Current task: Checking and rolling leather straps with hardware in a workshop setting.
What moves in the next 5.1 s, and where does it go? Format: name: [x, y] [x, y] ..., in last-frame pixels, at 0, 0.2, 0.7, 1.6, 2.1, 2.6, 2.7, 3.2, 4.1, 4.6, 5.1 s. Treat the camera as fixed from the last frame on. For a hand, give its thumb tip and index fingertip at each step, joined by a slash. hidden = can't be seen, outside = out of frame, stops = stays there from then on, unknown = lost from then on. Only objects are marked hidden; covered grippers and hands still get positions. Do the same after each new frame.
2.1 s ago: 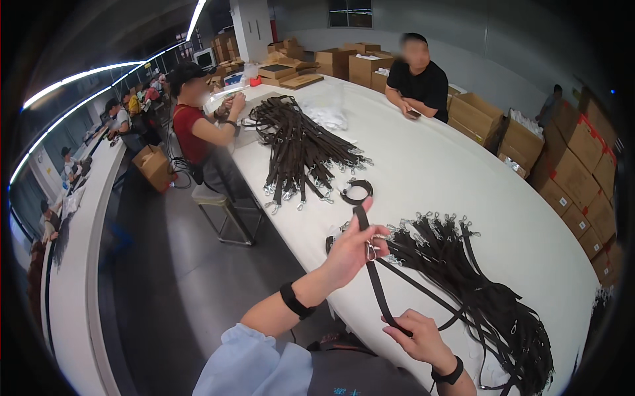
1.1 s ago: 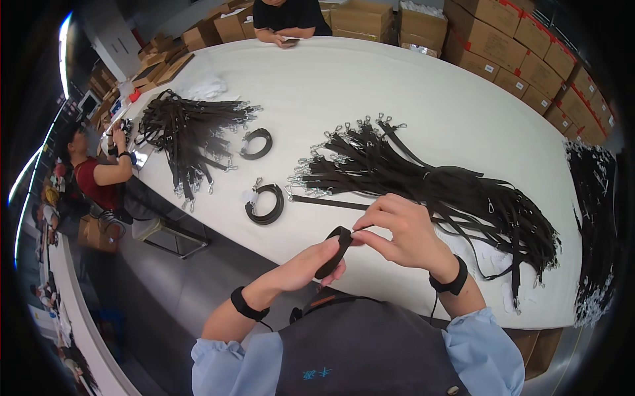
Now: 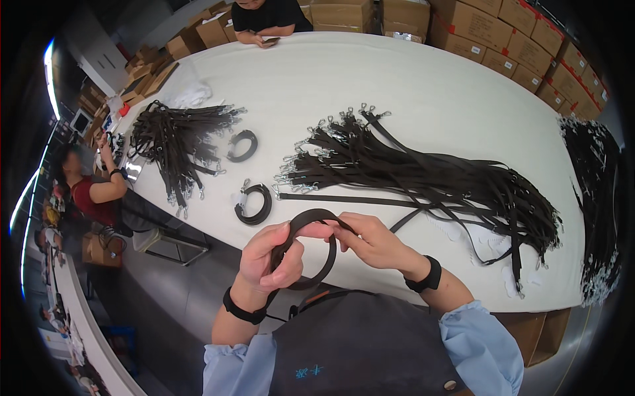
dark brown leather strap with metal clasps: [308, 238] [306, 238] [306, 236] [234, 177] [233, 226] [270, 222] [269, 211] [279, 221] [316, 240] [336, 232] [328, 235]
left hand: [279, 220]/[322, 233] [278, 225]/[321, 235] [270, 214]/[301, 218] [138, 167]/[163, 106] [142, 158]/[154, 141] [208, 158]/[222, 139] [193, 155]/[207, 137] [268, 165]/[272, 149] [284, 228]/[328, 225] [287, 215]/[319, 231] [289, 213]/[314, 228]
right hand: [335, 232]/[320, 224] [334, 226]/[319, 221] [326, 239]/[314, 228] [263, 219]/[276, 180] [315, 266]/[310, 251] [360, 247]/[351, 226] [370, 244]/[364, 230] [363, 255]/[356, 234] [341, 251]/[323, 219] [351, 221]/[340, 212] [343, 234]/[337, 223]

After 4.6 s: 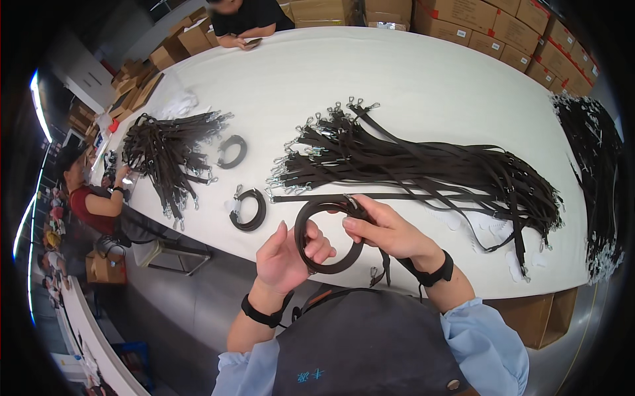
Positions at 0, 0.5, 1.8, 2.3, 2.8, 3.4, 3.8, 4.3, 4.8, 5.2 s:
dark brown leather strap with metal clasps: [329, 236] [322, 239] [292, 216] [259, 220] [239, 213] [242, 205] [275, 228] [333, 243] [320, 268] [313, 273]
left hand: [278, 222]/[312, 236] [279, 221]/[307, 234] [280, 176]/[275, 151] [177, 257]/[222, 196] [151, 217]/[172, 171] [174, 209]/[184, 170] [249, 197]/[250, 175] [327, 231]/[345, 230] [303, 249]/[336, 264] [286, 247]/[322, 257]
right hand: [344, 223]/[333, 214] [338, 237]/[331, 225] [327, 261]/[319, 263] [338, 226]/[310, 233] [344, 252]/[333, 271] [339, 264]/[328, 254] [343, 292]/[326, 281] [334, 234]/[339, 236] [354, 216]/[358, 224] [338, 235]/[326, 248]

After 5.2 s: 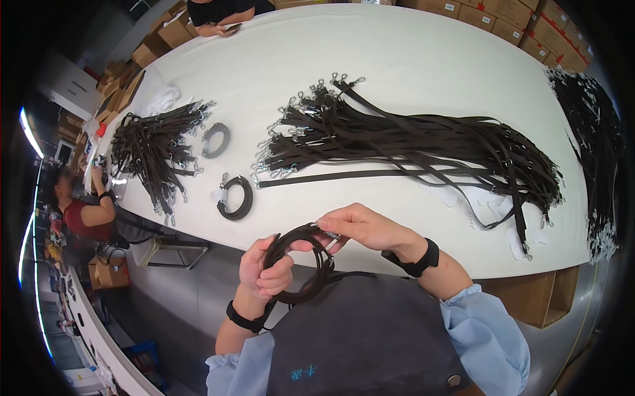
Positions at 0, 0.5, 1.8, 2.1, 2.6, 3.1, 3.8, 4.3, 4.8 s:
dark brown leather strap with metal clasps: [300, 261] [300, 269] [311, 268] [320, 258] [322, 251] [325, 252] [332, 254] [328, 252] [325, 218]
left hand: [270, 235]/[308, 244] [271, 243]/[309, 263] [278, 259]/[318, 242] [285, 249]/[320, 240] [307, 255]/[316, 236] [291, 238]/[318, 249] [297, 243]/[334, 241] [293, 236]/[323, 230] [288, 226]/[318, 211]
right hand: [322, 220]/[312, 234] [324, 231]/[312, 235] [319, 227]/[305, 249] [322, 229]/[313, 238] [330, 218]/[331, 237] [336, 216]/[334, 236] [343, 213]/[341, 235] [334, 223]/[320, 219] [342, 196]/[349, 220]

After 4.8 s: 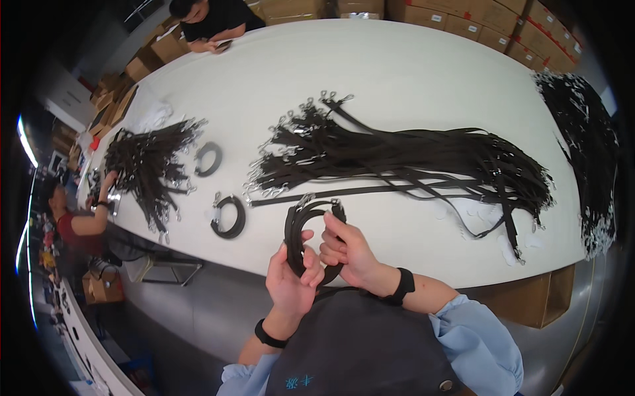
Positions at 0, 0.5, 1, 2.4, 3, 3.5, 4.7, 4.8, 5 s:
dark brown leather strap with metal clasps: [314, 238] [319, 234] [309, 256] [315, 265] [314, 270] [294, 267] [111, 256] [109, 253] [112, 226]
left hand: [279, 246]/[306, 231] [279, 226]/[309, 234] [280, 233]/[304, 244] [286, 253]/[306, 267] [286, 253]/[305, 269] [268, 243]/[288, 251] [105, 259]/[111, 259] [103, 253]/[110, 255] [108, 221]/[113, 225]
right hand: [329, 215]/[337, 238] [361, 200]/[352, 241] [334, 227]/[317, 217] [343, 247]/[328, 238] [339, 263]/[326, 247] [308, 243]/[298, 234] [107, 247]/[108, 247] [106, 243]/[106, 242] [112, 216]/[113, 214]

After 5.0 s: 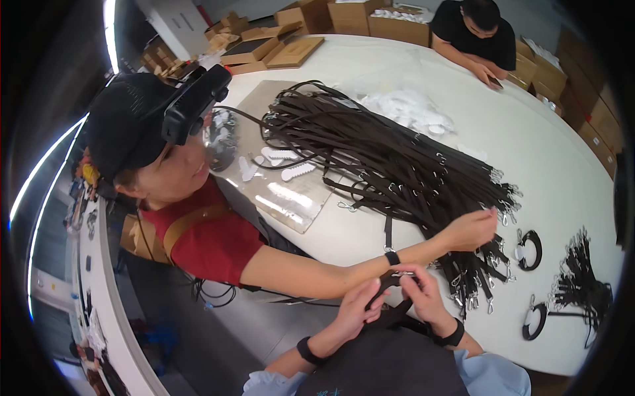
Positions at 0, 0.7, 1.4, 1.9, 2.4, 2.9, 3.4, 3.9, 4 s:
dark brown leather strap with metal clasps: [390, 297] [434, 319] [444, 297] [421, 288] [392, 269] stops
left hand: [373, 280]/[387, 292] [436, 299]/[433, 315] [444, 275]/[443, 292] [422, 263]/[428, 278] [390, 242]/[400, 258] stops
right hand: [402, 280]/[395, 270] [456, 312]/[448, 305] [464, 281]/[454, 282] [447, 264]/[438, 268] [413, 242]/[406, 253] [411, 241]/[403, 249] [419, 240]/[412, 248] stops

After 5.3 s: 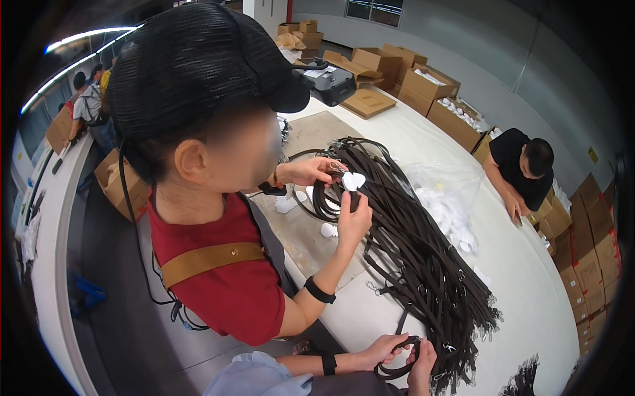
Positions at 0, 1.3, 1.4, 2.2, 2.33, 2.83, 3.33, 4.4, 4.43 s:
dark brown leather strap with metal clasps: [399, 357] [398, 357] [397, 358] [393, 330] [395, 337] [402, 349] [409, 365] [395, 364] [395, 365]
left hand: [405, 333]/[406, 347] [406, 333]/[407, 347] [406, 334]/[407, 348] [381, 304]/[388, 314] [384, 311]/[391, 322] [390, 326]/[400, 335] [412, 350]/[418, 364] unknown
right hand: [427, 339]/[416, 345] [426, 338]/[416, 345] [426, 339]/[416, 346] [422, 341]/[408, 334] [410, 345]/[404, 335] [434, 344]/[414, 341] [431, 354]/[419, 363] [421, 359]/[410, 367] [421, 359]/[410, 367]

